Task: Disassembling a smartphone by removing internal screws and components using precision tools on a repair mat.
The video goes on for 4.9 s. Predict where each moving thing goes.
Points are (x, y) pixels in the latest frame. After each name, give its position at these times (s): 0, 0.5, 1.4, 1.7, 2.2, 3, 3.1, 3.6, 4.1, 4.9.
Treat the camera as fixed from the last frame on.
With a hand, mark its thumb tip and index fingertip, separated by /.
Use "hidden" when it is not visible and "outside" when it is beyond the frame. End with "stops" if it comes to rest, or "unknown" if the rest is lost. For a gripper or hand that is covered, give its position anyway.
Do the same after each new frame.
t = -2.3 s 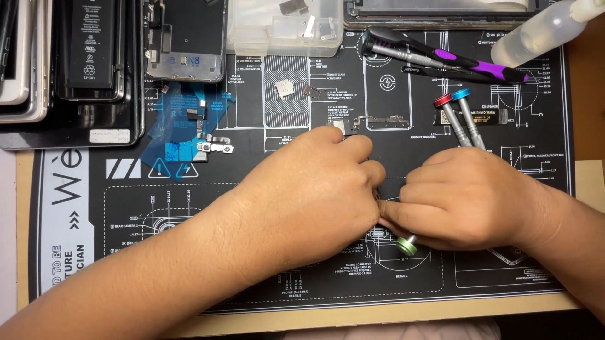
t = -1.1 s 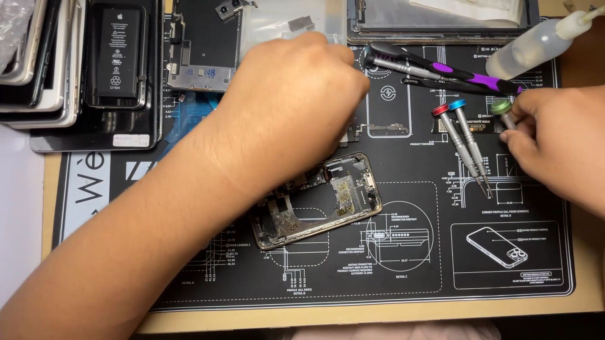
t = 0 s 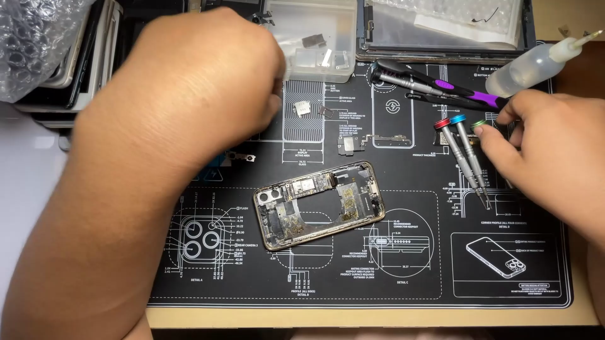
green-capped precision screwdriver: (488, 144) (469, 147) stops
small black phone speaker module: (350, 144) (350, 144) (350, 144) (350, 144) (350, 144) (349, 151) (348, 155) (381, 149) (370, 178) (354, 183)
left hand: (261, 98)/(252, 105) (188, 80)/(199, 88) (169, 27)/(152, 43) (218, 77)/(170, 75) (208, 88)/(194, 111) (260, 128)/(270, 144) (268, 131)/(281, 148) (362, 149)/(351, 158) (353, 171)/(351, 175) (347, 180)/(347, 159)
right hand: (480, 132)/(505, 132) (412, 176)/(419, 171) (504, 186)/(503, 181) (510, 116)/(495, 110) (432, 126)/(426, 118) (352, 156)/(349, 148) (353, 157)/(354, 154) (394, 153)/(388, 141) (391, 185)/(390, 175) (404, 217)/(406, 194)

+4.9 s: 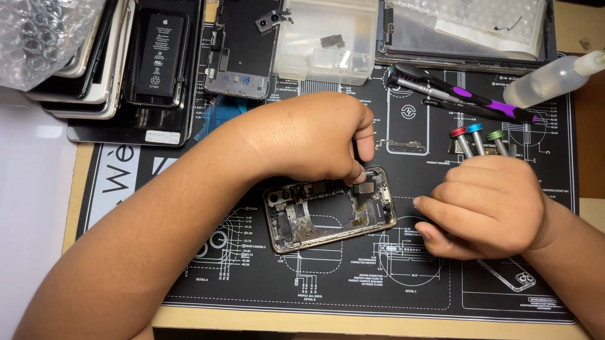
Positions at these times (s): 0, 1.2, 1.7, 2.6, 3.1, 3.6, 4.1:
small black phone speaker module: (365, 188) (378, 194) (375, 192) (374, 190) (374, 191) (374, 190) hidden
left hand: (360, 186)/(360, 164) (361, 172)/(364, 154) (348, 171)/(355, 172) (360, 168)/(352, 167) (342, 169)/(353, 173) (334, 176)/(351, 177) (346, 177)/(363, 188)
right hand: (417, 226)/(420, 203) (392, 208)/(382, 182) (393, 208)/(377, 181) (392, 207)/(386, 178) (391, 207)/(386, 177) (391, 207)/(386, 177) (395, 206)/(391, 181)

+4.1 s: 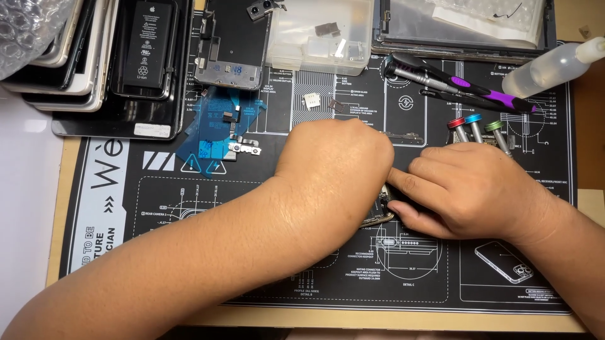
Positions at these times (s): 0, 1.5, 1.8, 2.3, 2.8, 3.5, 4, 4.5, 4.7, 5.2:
green-capped precision screwdriver: (501, 143) (501, 143) (505, 155) (524, 117) hidden hidden hidden hidden hidden hidden
left hand: (343, 171)/(360, 182) (325, 183)/(352, 199) (331, 185)/(353, 200) (328, 186)/(353, 202) (351, 175)/(363, 194) (352, 178)/(363, 197) (357, 177)/(365, 195) (353, 175)/(364, 196) stops
right hand: (393, 200)/(389, 174) (484, 145)/(499, 155) (503, 140)/(519, 157) (519, 140)/(527, 134) (425, 193)/(504, 145) (407, 193)/(458, 160) (410, 199)/(466, 159) (407, 196)/(468, 169) (413, 191)/(468, 159) (406, 187)/(468, 145)

